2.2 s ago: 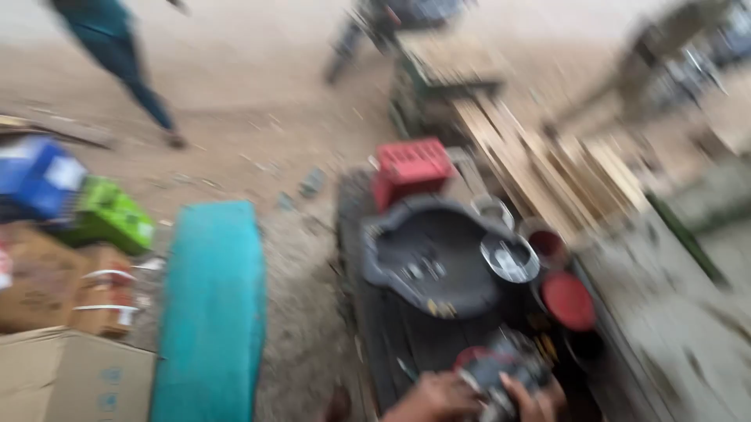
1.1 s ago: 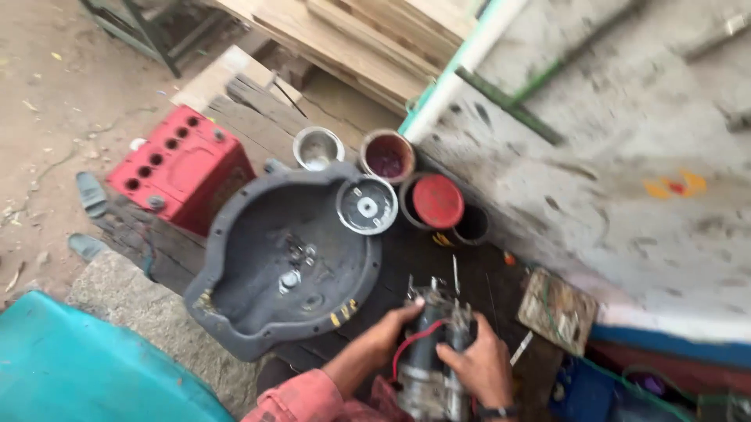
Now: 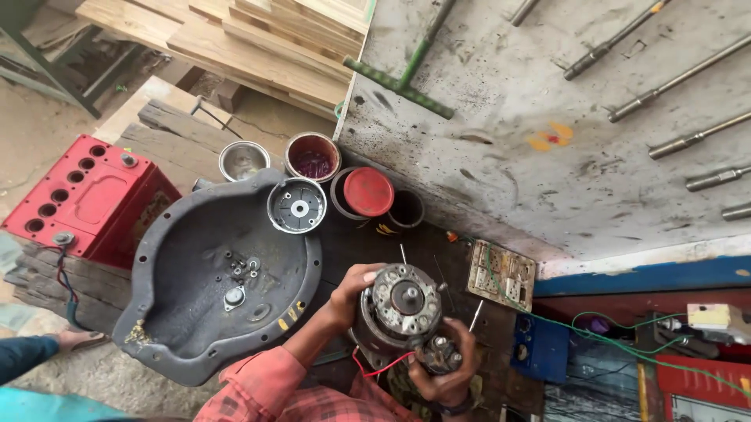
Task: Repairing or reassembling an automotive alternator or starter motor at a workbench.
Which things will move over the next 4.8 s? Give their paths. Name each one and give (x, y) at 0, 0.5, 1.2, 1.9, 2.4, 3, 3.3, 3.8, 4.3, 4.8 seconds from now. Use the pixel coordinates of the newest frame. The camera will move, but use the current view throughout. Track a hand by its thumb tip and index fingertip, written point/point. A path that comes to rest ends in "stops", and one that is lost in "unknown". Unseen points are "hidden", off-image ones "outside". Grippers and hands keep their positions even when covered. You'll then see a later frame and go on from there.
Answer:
left hand: (366, 276)/(400, 274) (370, 283)/(397, 274) (383, 277)/(392, 268) (372, 287)/(382, 266) (373, 291)/(393, 267) (374, 293)/(399, 275) (376, 292)/(403, 282) (381, 292)/(399, 279) (389, 299)/(397, 279) (367, 289)/(363, 274)
right hand: (417, 353)/(447, 317) (403, 344)/(432, 318) (411, 342)/(426, 281) (412, 335)/(414, 271) (436, 346)/(445, 297) (405, 334)/(419, 300) (405, 346)/(424, 314) (442, 358)/(444, 307) (437, 357)/(436, 303) (448, 346)/(437, 300)

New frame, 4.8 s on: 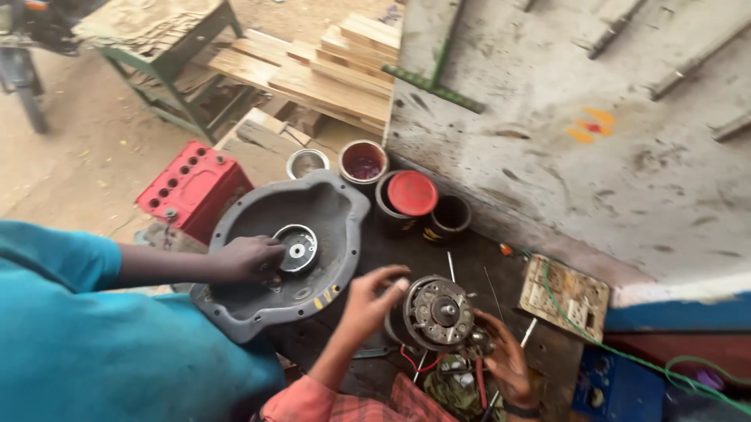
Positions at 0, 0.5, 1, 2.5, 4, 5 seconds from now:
round silver motor end cover: (295, 249) (292, 238) (280, 204) (246, 225) (282, 224) (342, 362)
left hand: (400, 280)/(400, 268) (316, 251)/(313, 244) (281, 212)/(272, 207) (302, 279)/(302, 259) (280, 191)/(270, 204) (266, 341)/(273, 336)
right hand: (487, 359)/(481, 311) (498, 356)/(500, 329) (483, 355)/(486, 331) (509, 367)/(515, 358) (516, 367)/(523, 358) (495, 354)/(495, 339)

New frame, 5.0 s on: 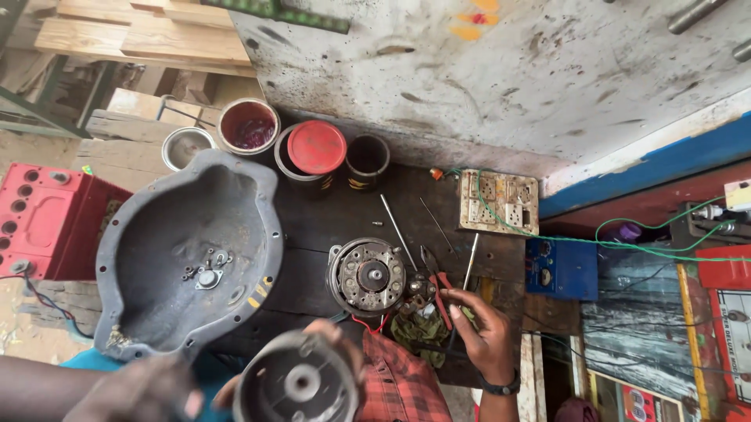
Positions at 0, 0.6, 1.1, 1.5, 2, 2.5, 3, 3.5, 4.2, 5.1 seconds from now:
starter motor with red wire: (370, 278) (370, 278) (370, 278) (370, 278) (370, 278) (390, 292) (386, 309) (378, 314) (379, 302) (371, 297)
round silver motor end cover: (298, 382) (324, 357) (317, 367) (303, 403) (342, 351) (390, 288) stops
left hand: (193, 409)/(203, 396) (243, 334)/(357, 306) (249, 362)/(333, 308) (311, 385)/(340, 339) (245, 350)/(274, 306) (355, 313)/(380, 201) (359, 325)/(417, 244) (347, 329)/(412, 256) (347, 319)/(408, 241) (347, 323)/(403, 241)
right hand: (453, 307)/(450, 290) (433, 338)/(427, 329) (419, 352)/(414, 343) (412, 396)/(392, 353) (399, 369)/(397, 354) (407, 328)/(415, 311) (421, 322)/(423, 316) (426, 318)/(427, 316) (417, 316)/(421, 314) (416, 316)/(420, 312)

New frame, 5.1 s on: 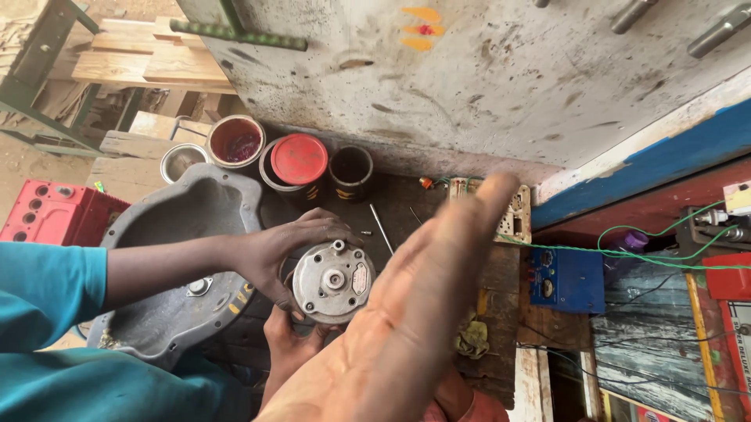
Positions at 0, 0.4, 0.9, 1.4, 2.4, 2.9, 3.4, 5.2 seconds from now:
left hand: (298, 319)/(353, 241) (302, 314)/(349, 248) (296, 314)/(345, 245) (296, 321)/(347, 243) (309, 333)/(296, 315) (334, 320)/(296, 275) (276, 352)/(251, 330) (265, 392)/(286, 361)

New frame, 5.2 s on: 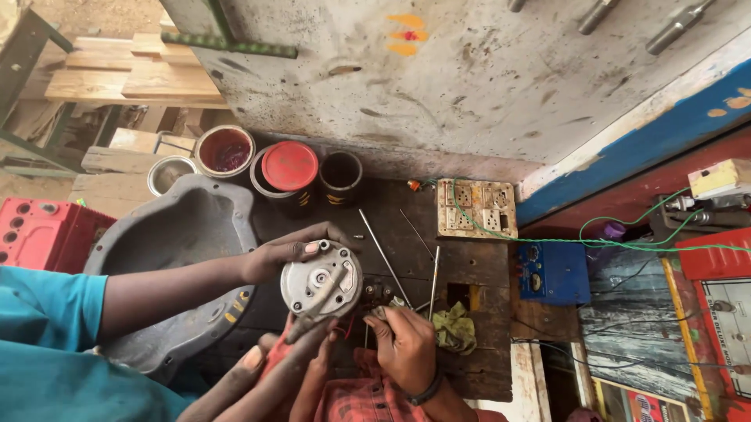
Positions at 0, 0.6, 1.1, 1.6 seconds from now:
starter motor with red wire: (343, 295) (327, 307) (330, 307) (337, 303)
left hand: (269, 395)/(291, 360) (290, 287)/(327, 269) (300, 258)/(334, 252) (276, 349)/(303, 315)
right hand: (370, 315)/(380, 314) (356, 316)/(375, 298) (360, 321)/(366, 299) (370, 316)/(375, 296)

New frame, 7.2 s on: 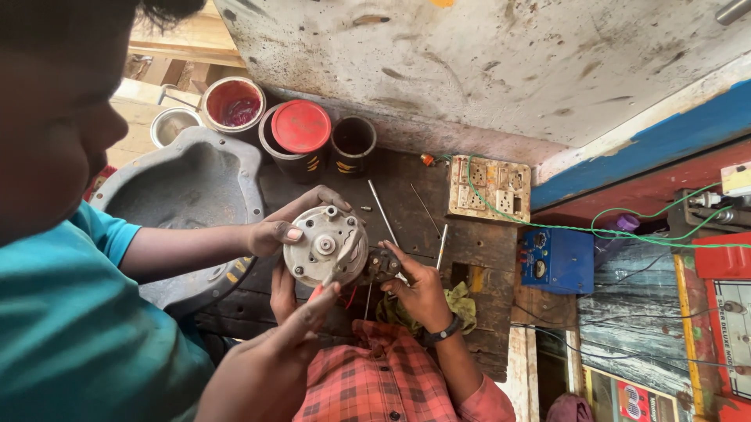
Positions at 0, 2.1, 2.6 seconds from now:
starter motor with red wire: (352, 263) (352, 266) (363, 277)
round silver motor end cover: (325, 246) (325, 246) (343, 262)
right hand: (380, 284)/(386, 241) (379, 289)/(385, 250) (383, 310)/(400, 249)

